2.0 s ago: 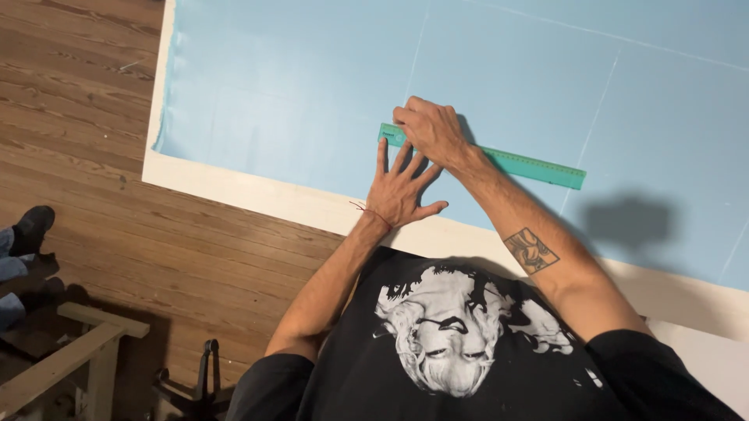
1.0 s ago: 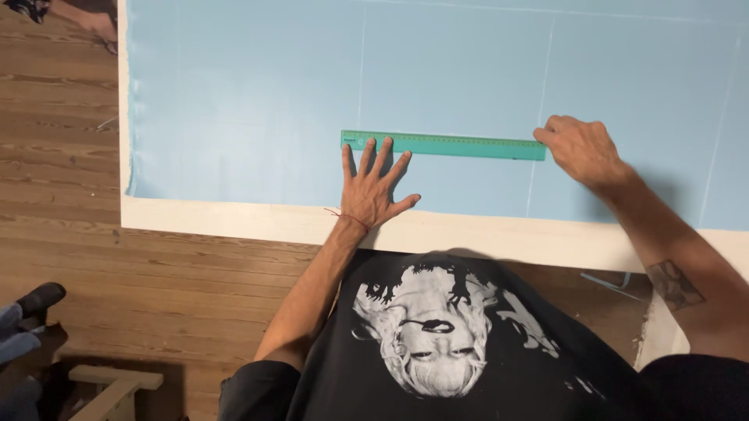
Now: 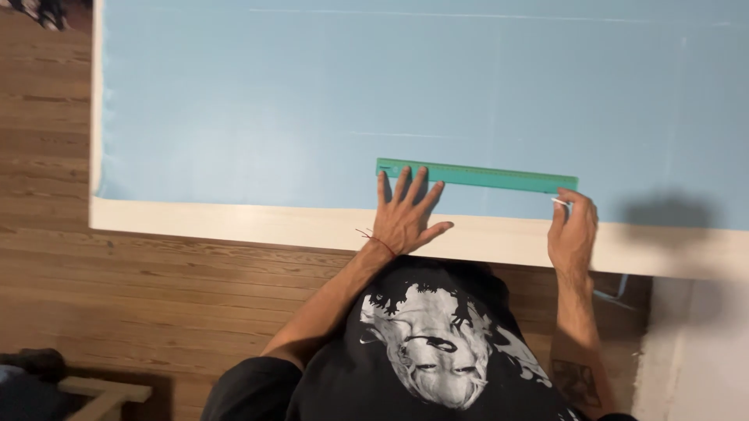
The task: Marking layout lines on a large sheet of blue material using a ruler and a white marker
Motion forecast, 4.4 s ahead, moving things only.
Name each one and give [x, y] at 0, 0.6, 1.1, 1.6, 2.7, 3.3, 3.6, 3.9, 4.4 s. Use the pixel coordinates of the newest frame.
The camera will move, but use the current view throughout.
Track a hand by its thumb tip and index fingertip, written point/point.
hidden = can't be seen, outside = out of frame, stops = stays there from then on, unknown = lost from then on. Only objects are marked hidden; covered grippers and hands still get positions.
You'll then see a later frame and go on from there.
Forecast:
green plastic ruler: [477, 177] [597, 156] [600, 155] [598, 151] [598, 152] [596, 154] [599, 154] stops
white tailor's chalk: [559, 201] [719, 201] [705, 189] [688, 189] [514, 136] [489, 139] hidden hidden hidden
left hand: [453, 225]/[445, 183] [574, 212]/[563, 165] [575, 211]/[564, 162] [575, 213]/[564, 160] [571, 214]/[558, 164] [569, 213]/[557, 166] [570, 212]/[556, 166] [573, 211]/[564, 161] [576, 211]/[564, 157]
right hand: [558, 204]/[560, 197] [717, 201]/[725, 198] [705, 190]/[713, 186] [688, 190]/[695, 187] [512, 138]/[511, 132] [491, 141]/[496, 143] [503, 145]/[504, 146] [614, 146]/[613, 150] [704, 149]/[676, 146]

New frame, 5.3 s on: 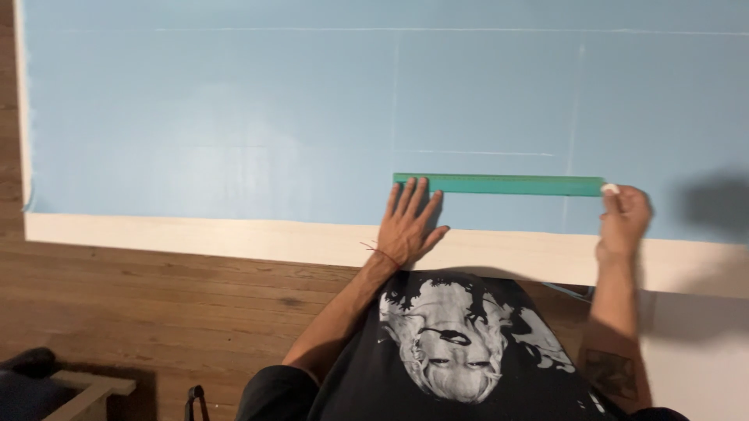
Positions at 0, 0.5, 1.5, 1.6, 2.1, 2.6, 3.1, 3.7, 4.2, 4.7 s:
green plastic ruler: [500, 185] [518, 192] [570, 239] [574, 233] [585, 237] [573, 238] [574, 239] [575, 240] [589, 235] [602, 239]
white tailor's chalk: [610, 188] [625, 194] [560, 320] [563, 312] [573, 312] [559, 310] [559, 313] [561, 313] [638, 235] [621, 133]
left hand: [449, 229]/[441, 187] [457, 236]/[442, 190] [554, 217]/[571, 183] [557, 214]/[579, 182] [559, 219]/[590, 185] [549, 218]/[584, 191] [549, 215]/[586, 191] [551, 216]/[587, 190] [546, 222]/[594, 191] [559, 220]/[598, 187]
right hand: [607, 188]/[618, 186] [624, 191]/[629, 193] [562, 318]/[561, 317] [568, 310]/[563, 310] [580, 310]/[574, 314] [566, 309]/[563, 313] [561, 312]/[558, 316] [562, 311]/[560, 316] [639, 233]/[644, 236] [622, 133]/[625, 138]

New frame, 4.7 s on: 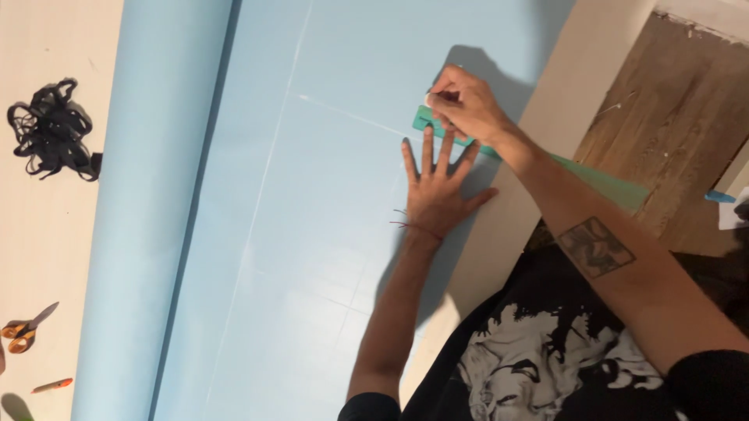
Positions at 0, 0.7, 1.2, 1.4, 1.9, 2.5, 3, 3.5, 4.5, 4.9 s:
green plastic ruler: [538, 158] [537, 160] [535, 160] [536, 159] [537, 159] [527, 161] [514, 158] [540, 101] [549, 96] [550, 95]
white tailor's chalk: [428, 99] [427, 102] [428, 102] [428, 101] [428, 101] [465, 67] [609, 151] [640, 85] [642, 80] [645, 79]
left hand: [499, 189]/[478, 141] [498, 190]/[476, 141] [497, 190]/[476, 141] [497, 191]/[475, 140] [498, 191]/[477, 141] [495, 194]/[477, 141] [497, 195]/[477, 145] [510, 147]/[496, 87] [513, 145]/[502, 83] [513, 144]/[503, 84]
right hand: [428, 98]/[435, 97] [427, 98]/[433, 101] [427, 97]/[433, 98] [429, 96]/[432, 97] [430, 97]/[432, 99] [463, 64]/[473, 59] [614, 153]/[614, 147] [643, 83]/[648, 84] [646, 78]/[653, 79] [649, 78]/[654, 78]

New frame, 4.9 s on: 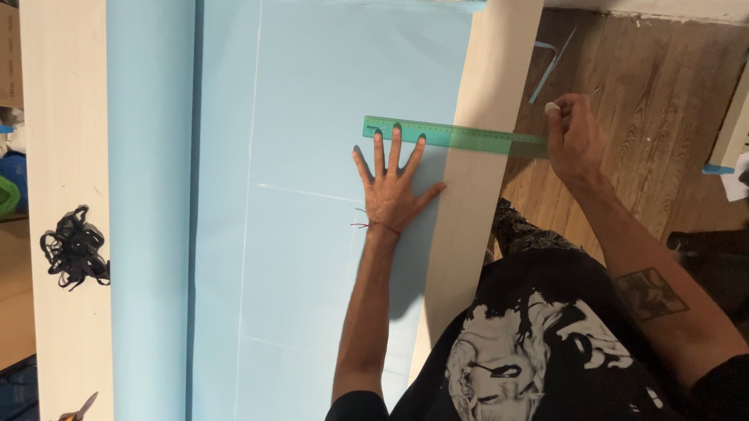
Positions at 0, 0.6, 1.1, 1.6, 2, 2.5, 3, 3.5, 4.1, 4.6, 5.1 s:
green plastic ruler: [470, 138] [484, 139] [471, 138] [473, 138] [471, 137] [470, 138] [465, 136] [475, 79] [475, 54] [478, 51] [481, 48]
white tailor's chalk: [551, 108] [395, 113] [374, 110] [377, 108] [376, 109] [382, 106] [541, 108] [561, 45] [564, 14] [565, 13] outside
left hand: [448, 186]/[425, 138] [448, 180]/[423, 137] [448, 181]/[420, 139] [449, 182]/[420, 136] [451, 181]/[421, 136] [450, 182]/[421, 137] [448, 182]/[419, 136] [460, 131]/[432, 81] [459, 112]/[434, 56] stops
right hand: [553, 106]/[558, 105] [397, 112]/[404, 112] [377, 105]/[378, 106] [377, 102]/[378, 104] [378, 104]/[378, 105] [383, 98]/[381, 102] [545, 102]/[556, 103] [566, 43]/[568, 45] [568, 17]/[568, 16] [571, 15]/[572, 14] outside

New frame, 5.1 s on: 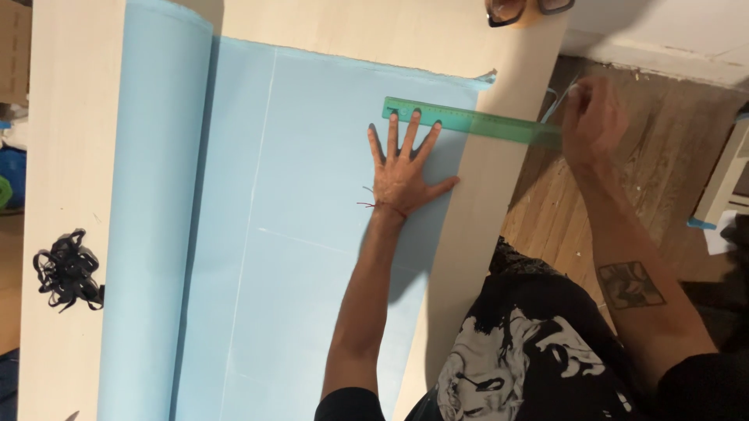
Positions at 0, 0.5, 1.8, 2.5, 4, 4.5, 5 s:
green plastic ruler: [483, 124] [497, 124] [489, 127] [508, 124] [410, 189] [398, 239] [376, 316]
white tailor's chalk: [572, 90] [397, 87] [400, 89] hidden [479, 170] [461, 207] [417, 259]
left hand: [459, 179]/[439, 124] [461, 177]/[439, 121] [459, 179]/[438, 122] [483, 168]/[458, 118] unknown
right hand: [578, 89]/[578, 88] [399, 81]/[402, 83] [401, 82]/[403, 83] [538, 96]/[544, 99] [481, 171]/[476, 163] [463, 209]/[461, 200] [416, 263]/[416, 251]

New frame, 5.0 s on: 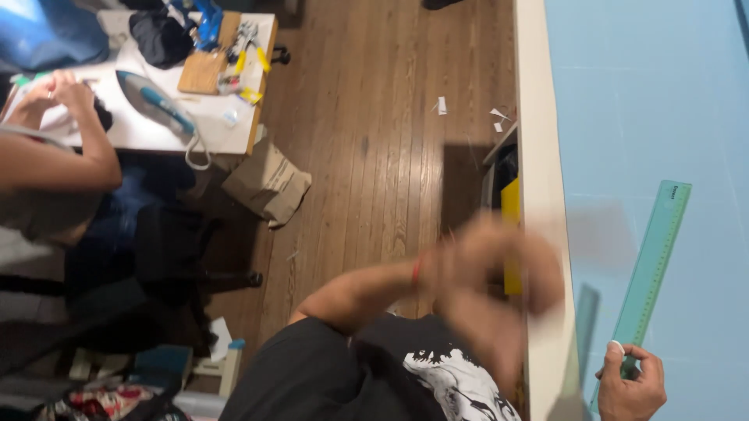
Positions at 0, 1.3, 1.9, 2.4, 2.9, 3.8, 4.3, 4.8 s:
green plastic ruler: [644, 287] [685, 312] [691, 320] [682, 323] [659, 339] [614, 417] outside outside
white tailor's chalk: [616, 346] [657, 370] [660, 382] [652, 387] [639, 395] outside outside outside
left hand: [506, 264]/[543, 298] [359, 35]/[324, 30] [358, 49]/[302, 21] [410, 202]/[391, 189] [417, 296]/[415, 277] [577, 391]/[618, 394] [593, 395]/[624, 384] [598, 407]/[634, 393]
right hand: [618, 343]/[618, 353] [659, 360]/[661, 375] [662, 377]/[663, 387] [655, 384]/[656, 392] [640, 398]/[643, 399] outside outside outside

